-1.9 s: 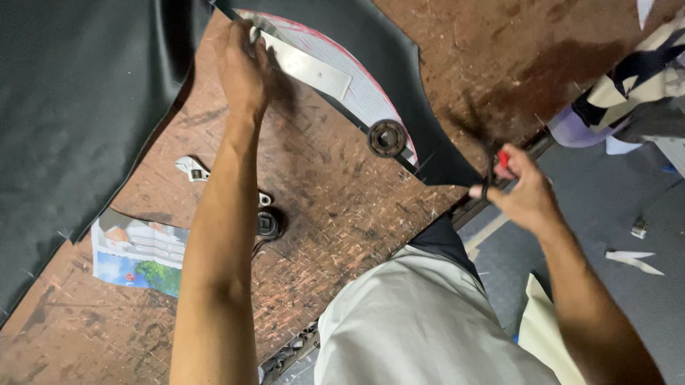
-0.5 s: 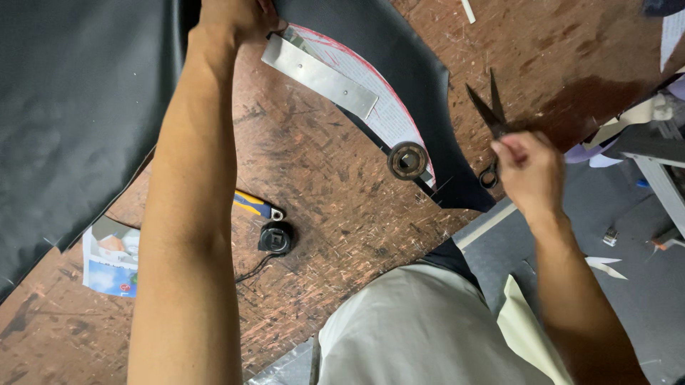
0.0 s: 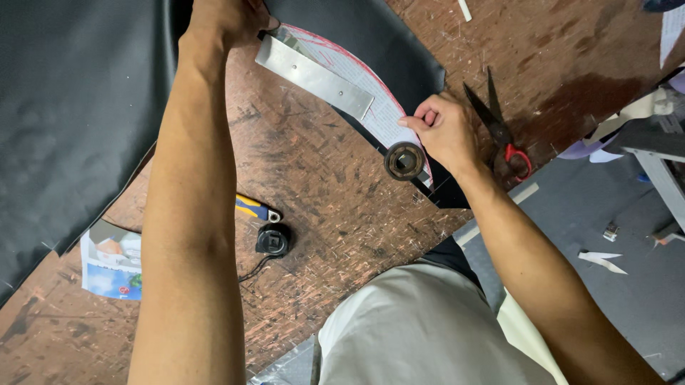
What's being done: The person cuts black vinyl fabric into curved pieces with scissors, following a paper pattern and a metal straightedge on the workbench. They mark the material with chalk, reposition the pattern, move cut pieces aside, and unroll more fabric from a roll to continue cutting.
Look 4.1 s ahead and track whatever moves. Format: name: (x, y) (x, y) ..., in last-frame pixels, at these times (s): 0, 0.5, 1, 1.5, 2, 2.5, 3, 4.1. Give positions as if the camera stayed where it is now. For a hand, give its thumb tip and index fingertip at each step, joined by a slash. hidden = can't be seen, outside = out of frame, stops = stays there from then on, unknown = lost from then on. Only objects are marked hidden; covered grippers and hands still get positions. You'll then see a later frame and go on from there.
red and black handled scissors: (500, 133) (500, 133) (500, 133) (502, 137) (510, 146) (515, 195) (447, 259) (443, 251)
left hand: (269, 15)/(266, 16) (268, 30)/(263, 18) unknown
right hand: (402, 122)/(420, 119) (401, 121)/(419, 120) (403, 120)/(420, 118) (490, 161)/(510, 141) (501, 191)/(515, 166) (500, 248)/(507, 214) (435, 302)/(438, 290) (426, 290)/(432, 281)

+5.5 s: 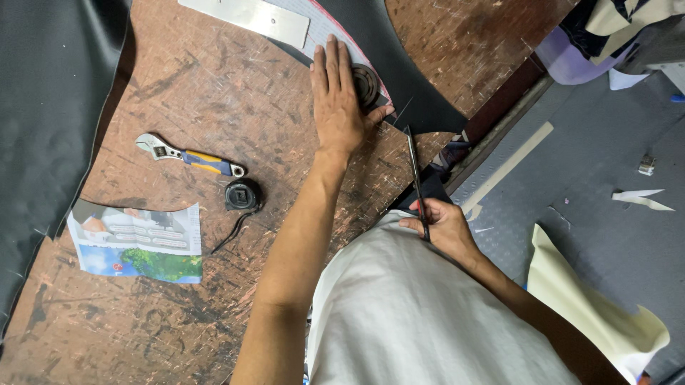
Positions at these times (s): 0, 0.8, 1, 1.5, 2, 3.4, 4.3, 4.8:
red and black handled scissors: (416, 180) (417, 178) (417, 176) (417, 174) (418, 168) (415, 144) (411, 126) (407, 111)
left hand: (393, 117)/(337, 45) (393, 117)/(338, 44) (393, 118)/(337, 45) (392, 117)/(337, 44) (392, 117)/(337, 44) (391, 115)/(351, 69) (389, 116)/(337, 39) (385, 116)/(334, 37)
right hand: (402, 223)/(411, 214) (402, 221)/(412, 213) (403, 219)/(412, 211) (404, 217)/(412, 210) (405, 212)/(414, 205) (407, 190)/(414, 180) (407, 172)/(413, 161) (407, 160)/(411, 149)

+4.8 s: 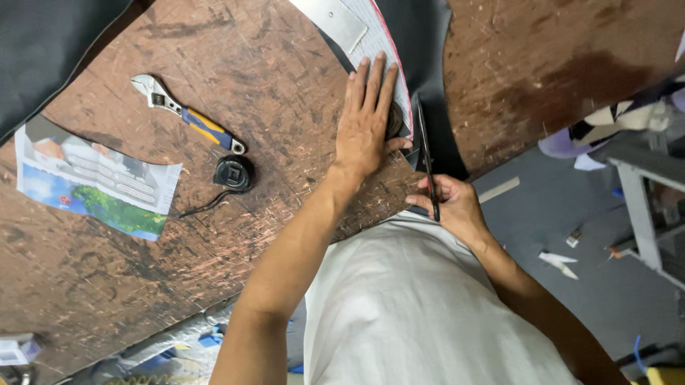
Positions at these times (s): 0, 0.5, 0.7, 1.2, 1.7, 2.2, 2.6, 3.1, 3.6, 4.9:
red and black handled scissors: (426, 153) (427, 139) (425, 129) (424, 113) (424, 101) (419, 86) (418, 73) (415, 54) (410, 34) (407, 19)
left hand: (407, 153)/(391, 63) (406, 151)/(390, 62) (406, 150)/(390, 62) (404, 146)/(391, 58) (403, 145)/(391, 58) (405, 147)/(390, 58) (405, 148)/(388, 57) (404, 145)/(388, 55) (409, 135)/(386, 54) outside
right hand: (410, 198)/(416, 188) (412, 186)/(420, 175) (411, 177)/(420, 166) (413, 164)/(422, 154) (413, 151)/(421, 140) (411, 135)/(418, 124) (411, 124)/(418, 114) (410, 106)/(416, 94) (411, 88)/(417, 77) (408, 75)/(417, 62)

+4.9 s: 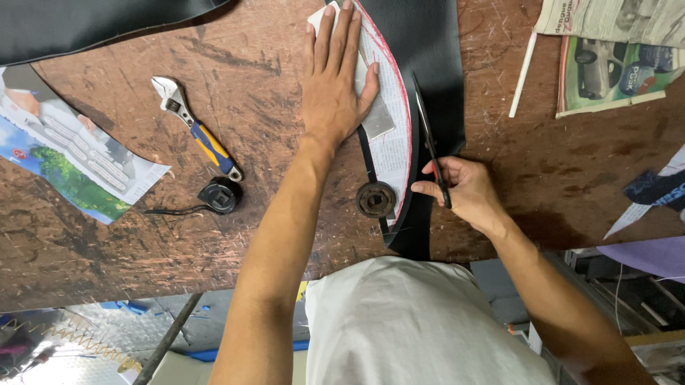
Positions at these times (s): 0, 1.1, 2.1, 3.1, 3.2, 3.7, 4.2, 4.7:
red and black handled scissors: (430, 141) (430, 110) (427, 83) (412, 52) (413, 51) (412, 49) (403, 36) (391, 19)
left hand: (374, 66)/(354, 14) (373, 63)/(351, 12) (372, 65)/(351, 13) (372, 62)/(351, 11) (371, 58)/(350, 9) outside outside outside
right hand: (415, 188)/(425, 176) (420, 159)/(427, 145) (423, 133)/(428, 117) (413, 105)/(419, 89) (414, 104)/(420, 88) (414, 104)/(420, 87) (406, 90)/(412, 74) (398, 74)/(403, 59)

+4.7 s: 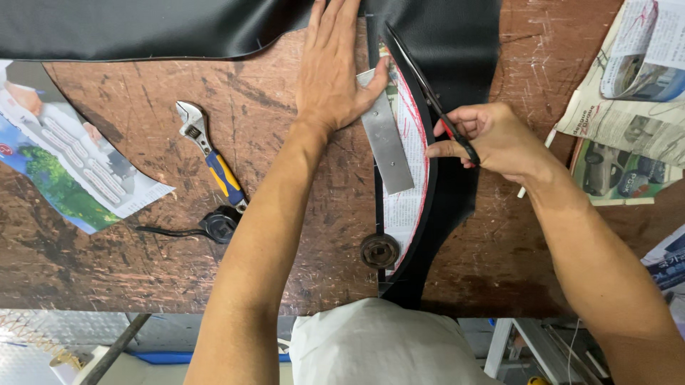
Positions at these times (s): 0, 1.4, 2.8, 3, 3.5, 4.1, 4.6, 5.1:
red and black handled scissors: (433, 101) (420, 74) (365, 98) (365, 95) (365, 94) (365, 95) (488, 250) (505, 268)
curved red-edged paper pattern: (412, 156) (412, 156) (412, 156) (412, 156) (412, 156) (412, 156) (412, 156) (394, 164)
flat metal straightedge: (384, 132) (384, 132) (384, 132) (384, 132) (384, 132) (384, 132) (384, 132) (352, 107)
curved black vinyl piece: hidden hidden (368, 216) (368, 216) (368, 216) (368, 216) (368, 216) (374, 232)
left hand: (384, 61)/outside (381, 60)/outside (338, 22)/outside (338, 21)/outside (338, 20)/outside (336, 19)/outside (391, 148)/(396, 106) (367, 225)/(373, 179)
right hand: (432, 152)/(436, 136) (418, 126)/(425, 108) (342, 146)/(351, 139) (341, 143)/(350, 138) (339, 139)/(348, 134) (346, 147)/(356, 141) (460, 282)/(485, 265) (412, 307)/(440, 283)

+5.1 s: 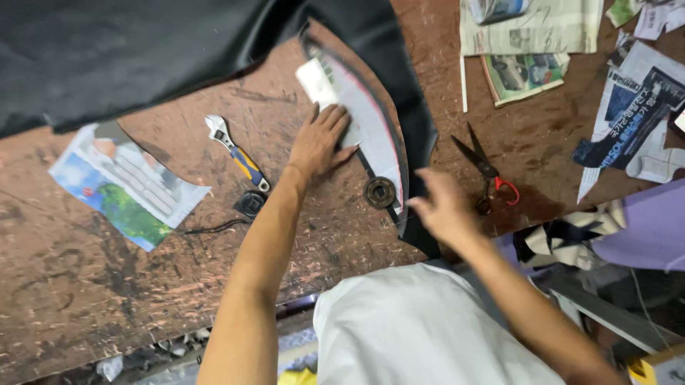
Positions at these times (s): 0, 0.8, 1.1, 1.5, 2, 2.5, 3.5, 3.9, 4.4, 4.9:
curved red-edged paper pattern: (369, 130) (358, 133) (361, 144) (335, 115) (312, 171) (331, 168) (305, 184) (304, 184) stops
flat metal straightedge: (323, 92) (269, 136) stops
round dark metal weight: (379, 192) (456, 186) stops
white chalk pencil: (463, 83) (463, 83) (464, 75) (454, 84) (403, 181) (387, 203) (345, 244) (346, 250) (355, 241) (350, 226)
curved black vinyl piece: (361, 148) (348, 142) (357, 156) (326, 81) (290, 163) (303, 150) (315, 195) stops
left hand: (356, 149)/(347, 113) (334, 106)/(336, 66) (329, 105)/(332, 90) (270, 90)/(265, 88) (320, 211)/(286, 192) (326, 215)/(322, 210) (337, 265)/(311, 220) (337, 268)/(311, 220) (337, 269)/(311, 219) (339, 269)/(305, 216)
right hand: (414, 203)/(425, 171) (455, 162)/(464, 145) (464, 93)/(475, 71) (460, 106)/(460, 77) (405, 192)/(394, 177) (370, 201)/(371, 207) (331, 254)/(323, 243) (334, 258)/(323, 249) (341, 249)/(336, 243) (333, 233)/(328, 226)

